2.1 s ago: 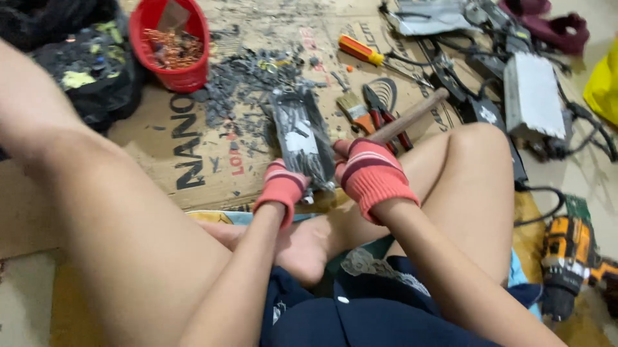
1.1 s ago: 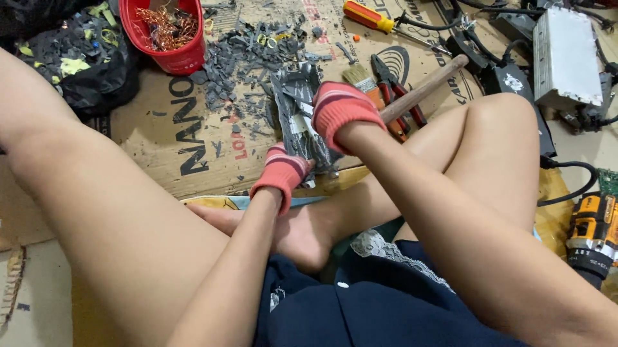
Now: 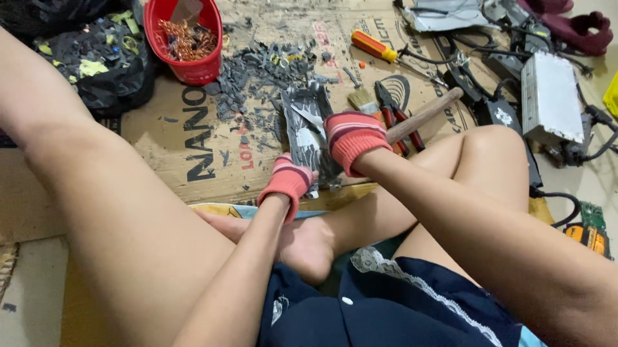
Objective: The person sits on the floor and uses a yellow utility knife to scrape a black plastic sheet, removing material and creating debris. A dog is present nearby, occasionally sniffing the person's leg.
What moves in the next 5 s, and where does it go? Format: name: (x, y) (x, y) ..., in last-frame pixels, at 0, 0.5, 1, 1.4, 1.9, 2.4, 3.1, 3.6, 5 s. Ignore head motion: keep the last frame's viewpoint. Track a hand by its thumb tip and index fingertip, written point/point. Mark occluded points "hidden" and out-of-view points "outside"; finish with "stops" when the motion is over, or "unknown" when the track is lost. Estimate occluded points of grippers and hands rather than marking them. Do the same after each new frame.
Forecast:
dark gray trough-shaped casing: (309, 132) (312, 132) (318, 133) (313, 129) (319, 136) (319, 136) (314, 134) (319, 142) (314, 124)
yellow-handled knife: (317, 123) (330, 137) (333, 127) (333, 142) (328, 122) (339, 127) (329, 112) (331, 123) (312, 122)
left hand: (313, 177)/(294, 165) (313, 181)/(297, 170) (320, 175)/(305, 169) (316, 172)/(298, 164) (323, 180)/(300, 167) (321, 178)/(301, 167) (315, 179)/(295, 167) (317, 188)/(306, 168) (329, 174)/(320, 170)
right hand: (341, 144)/(344, 138) (350, 146)/(346, 153) (346, 148)/(346, 137) (352, 153)/(349, 150) (346, 137)/(341, 133) (348, 141)/(349, 133) (340, 122)/(345, 124) (350, 126)/(344, 129) (336, 132)/(353, 142)

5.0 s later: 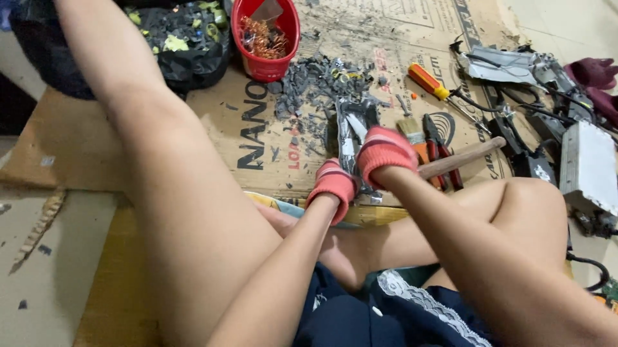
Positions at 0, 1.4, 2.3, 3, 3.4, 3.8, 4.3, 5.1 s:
dark gray trough-shaped casing: (353, 137) (363, 129) (364, 106) (365, 105) (355, 99) (336, 108) (337, 108) (392, 135)
yellow-handled knife: (361, 133) (392, 170) (407, 169) (399, 166) (389, 150) (384, 138) (391, 132) (442, 149)
left hand: (358, 187)/(347, 182) (360, 165)/(347, 160) (360, 148)/(350, 137) (368, 142)/(341, 139) (361, 135)/(332, 138) (343, 147)/(349, 155) (359, 145)/(362, 157) (357, 122)/(371, 76)
right hand: (381, 148)/(396, 160) (378, 170)/(383, 167) (389, 161)/(378, 180) (374, 152)/(379, 169) (367, 149)/(373, 160) (378, 136)/(380, 142) (384, 131)/(385, 140) (447, 148)/(447, 140)

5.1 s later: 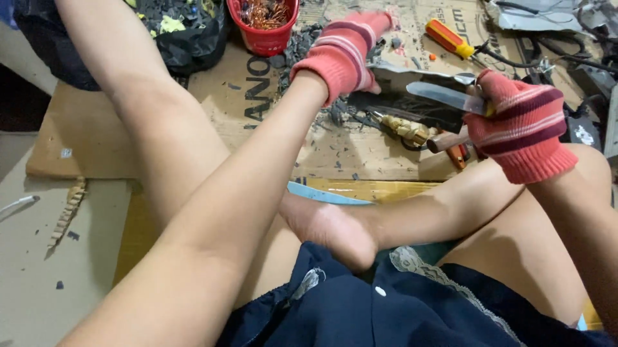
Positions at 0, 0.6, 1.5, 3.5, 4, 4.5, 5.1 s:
dark gray trough-shaped casing: (410, 94) (371, 39) (333, 51) (327, 77) (325, 75) (328, 84) (326, 73)
yellow-handled knife: (470, 104) (524, 74) hidden (392, 87) (377, 95) (393, 55) (400, 96)
left hand: (370, 84)/(383, 27) (356, 59)/(352, 55) (321, 30)/(314, 64) (309, 34)/(298, 71) (309, 38)/(294, 67) (307, 50)/(296, 79) (311, 68)/(295, 81)
right hand: (476, 102)/(476, 93) (495, 76)/(497, 80) (366, 119)/(380, 122) (406, 91)/(401, 102) (407, 111)/(406, 113) (414, 82)/(406, 98) (412, 119)/(407, 118)

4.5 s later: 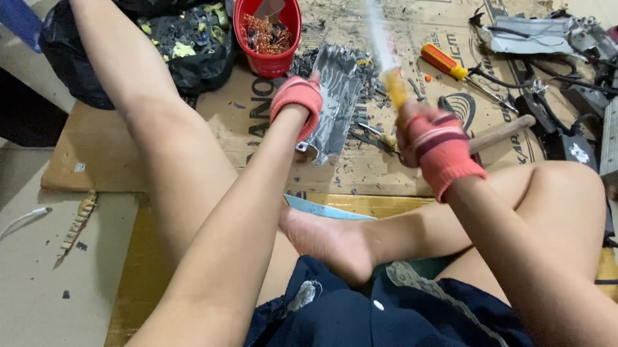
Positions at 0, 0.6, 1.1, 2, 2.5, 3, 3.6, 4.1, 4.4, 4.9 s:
dark gray trough-shaped casing: (333, 103) (329, 94) (329, 110) (331, 107) (318, 107) stops
yellow-handled knife: (391, 77) (399, 116) (446, 135) (373, 133) (350, 131) (349, 133) (342, 147) (346, 141) stops
left hand: (312, 73)/(303, 99) (315, 90)/(301, 102) (321, 110)/(311, 106) (308, 156)/(303, 121) (306, 149)/(297, 117) (305, 146)/(291, 118) (304, 140)/(287, 116) (303, 137)/(284, 117) (303, 135)/(282, 118) (303, 131)/(279, 118)
right hand: (412, 102)/(405, 117) (412, 137)/(407, 136) (425, 146)/(428, 136) (380, 143)/(371, 142) (358, 139)/(356, 143) (356, 143)/(348, 144) (355, 157)/(355, 162) (361, 156)/(359, 161) (357, 152)/(356, 156) (357, 153)/(357, 158)

